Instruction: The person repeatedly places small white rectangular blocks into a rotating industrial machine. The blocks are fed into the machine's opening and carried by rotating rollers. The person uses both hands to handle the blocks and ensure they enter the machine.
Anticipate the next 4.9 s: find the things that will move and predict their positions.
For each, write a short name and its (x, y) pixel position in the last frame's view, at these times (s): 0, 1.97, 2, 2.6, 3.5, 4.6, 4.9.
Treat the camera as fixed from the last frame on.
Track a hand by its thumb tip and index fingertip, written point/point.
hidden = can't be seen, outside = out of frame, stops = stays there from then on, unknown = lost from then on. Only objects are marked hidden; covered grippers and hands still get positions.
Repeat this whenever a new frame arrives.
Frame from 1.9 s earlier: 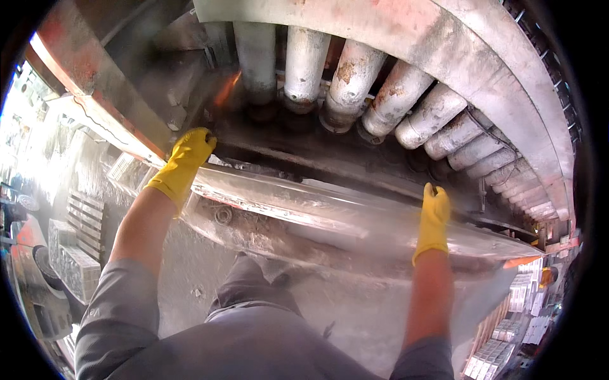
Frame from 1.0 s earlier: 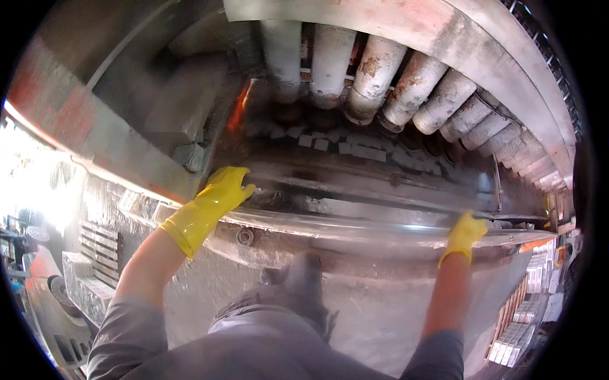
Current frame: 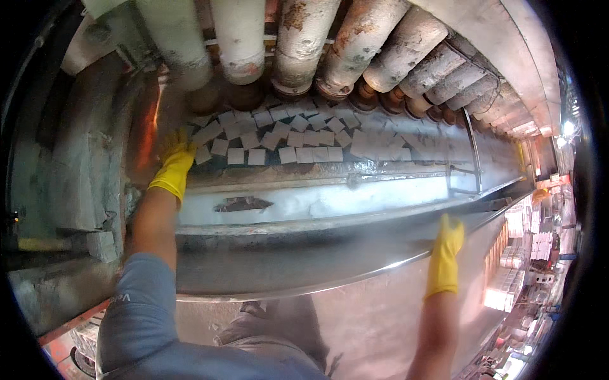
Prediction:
left hand: (193, 145)/(182, 128) (182, 262)/(171, 237) (182, 262)/(170, 236) (171, 247)/(156, 220) (164, 190)/(152, 165) (173, 233)/(158, 209) (171, 241)/(158, 217)
right hand: (444, 215)/(453, 219) (444, 201)/(445, 206) (444, 200)/(445, 205) (447, 189)/(451, 190) (443, 156)/(444, 165) (446, 186)/(447, 193) (441, 189)/(440, 195)

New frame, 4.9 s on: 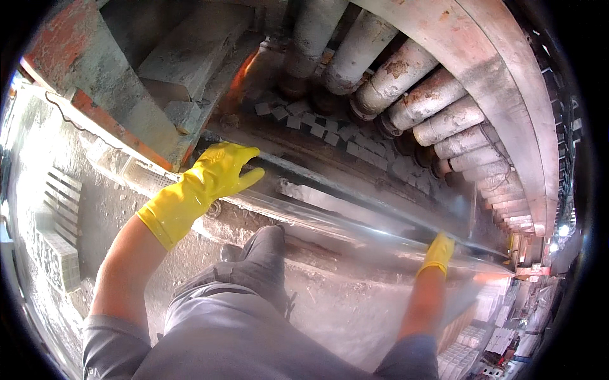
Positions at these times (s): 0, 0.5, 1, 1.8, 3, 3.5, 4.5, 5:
left hand: (257, 172)/(256, 150) (255, 186)/(255, 165) (251, 206)/(250, 185) (250, 208)/(251, 187) (260, 188)/(257, 172) (332, 252)/(353, 227) (384, 229)/(400, 207) (388, 235)/(403, 211)
right hand: (442, 229)/(439, 235) (439, 240)/(442, 244) (438, 249)/(438, 254) (434, 252)/(434, 258) (434, 241)/(436, 246) (434, 236)/(434, 240) (396, 254)/(412, 248) outside

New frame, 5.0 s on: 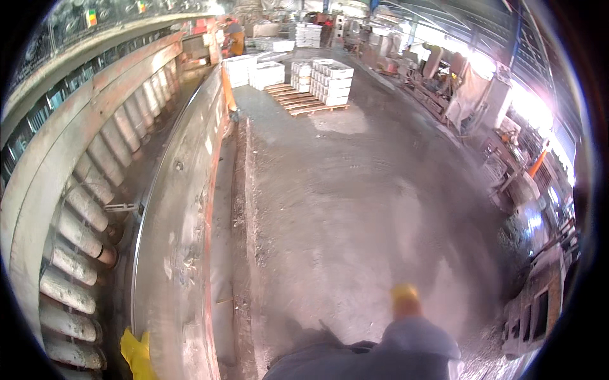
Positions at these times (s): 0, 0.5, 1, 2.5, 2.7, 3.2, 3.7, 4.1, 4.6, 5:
left hand: (147, 335)/(126, 326) (157, 365)/(140, 360) outside stops
right hand: (388, 292)/(390, 292) (322, 330)/(326, 327) (258, 307)/(255, 298) (152, 328)/(155, 317) (149, 328)/(150, 315) (149, 317)/(153, 310) (139, 315)/(146, 311) (131, 311)/(137, 305) (125, 309)/(130, 302) (121, 309)/(127, 302)

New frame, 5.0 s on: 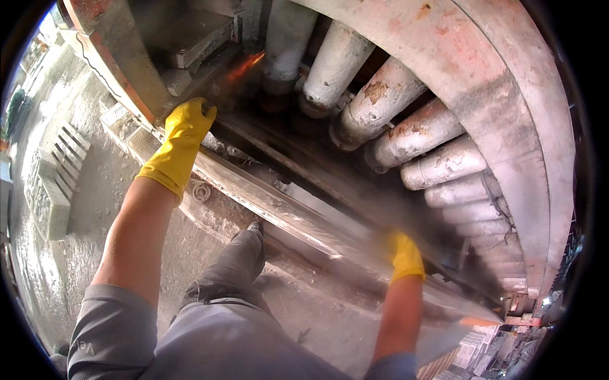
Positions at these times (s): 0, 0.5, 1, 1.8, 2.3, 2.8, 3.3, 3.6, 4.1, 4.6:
left hand: (215, 109)/(204, 103) (202, 121)/(192, 113) (193, 134)/(183, 123) (182, 151)/(172, 139) (174, 163)/(165, 151) (170, 167)/(160, 155) (176, 156)/(166, 145) (184, 146)/(174, 135) (192, 137)/(181, 126) (199, 120)/(189, 112)
right hand: (369, 234)/(371, 241) (361, 246)/(364, 253) (354, 259)/(357, 266) (342, 277)/(345, 282) (334, 286)/(337, 290) (329, 289)/(332, 293) (337, 283)/(340, 288) (345, 274)/(348, 280) (352, 263)/(356, 270) (350, 240)/(360, 244)

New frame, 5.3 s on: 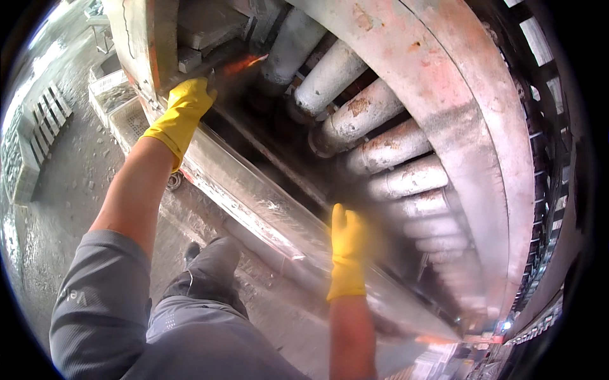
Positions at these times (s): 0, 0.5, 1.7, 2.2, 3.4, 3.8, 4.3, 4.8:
left hand: (216, 92)/(205, 84) (210, 113)/(199, 106) (254, 79)/(256, 69) (245, 80)/(250, 67) (235, 131)/(236, 110) (227, 137)/(231, 116) (209, 141)/(217, 125) (185, 119)/(176, 118)
right hand: (337, 205)/(344, 222) (328, 218)/(333, 225) (304, 278)/(307, 279) (289, 295)/(293, 296) (282, 306)/(287, 305) (299, 283)/(303, 282) (312, 261)/(312, 268) (314, 244)/(316, 254)

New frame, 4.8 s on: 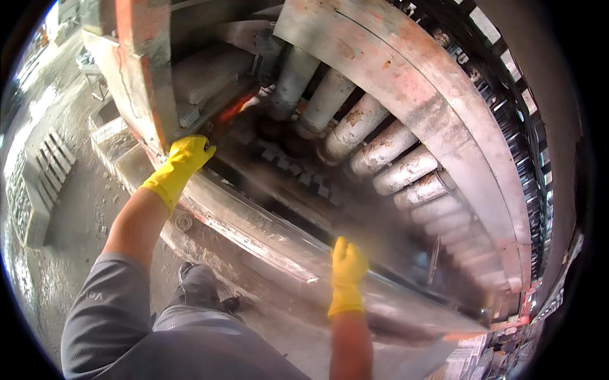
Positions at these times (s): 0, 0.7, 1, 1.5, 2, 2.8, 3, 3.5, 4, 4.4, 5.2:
left hand: (213, 150)/(204, 150) (230, 125)/(221, 125) (230, 125)/(221, 125) (222, 134)/(213, 131) (213, 143)/(205, 140) (198, 159)/(190, 154) (195, 162)/(187, 157) (188, 169)/(180, 165) (182, 173)/(176, 168) (192, 160)/(185, 158) (204, 152)/(196, 149)
right hand: (341, 240)/(344, 250) (383, 232)/(385, 242) (381, 232)/(387, 242) (380, 244)/(384, 254) (376, 255)/(380, 262) (367, 275)/(372, 280) (365, 280)/(370, 285) (361, 290)/(365, 296) (362, 292)/(363, 300) (370, 276)/(372, 284) (378, 262)/(380, 270)

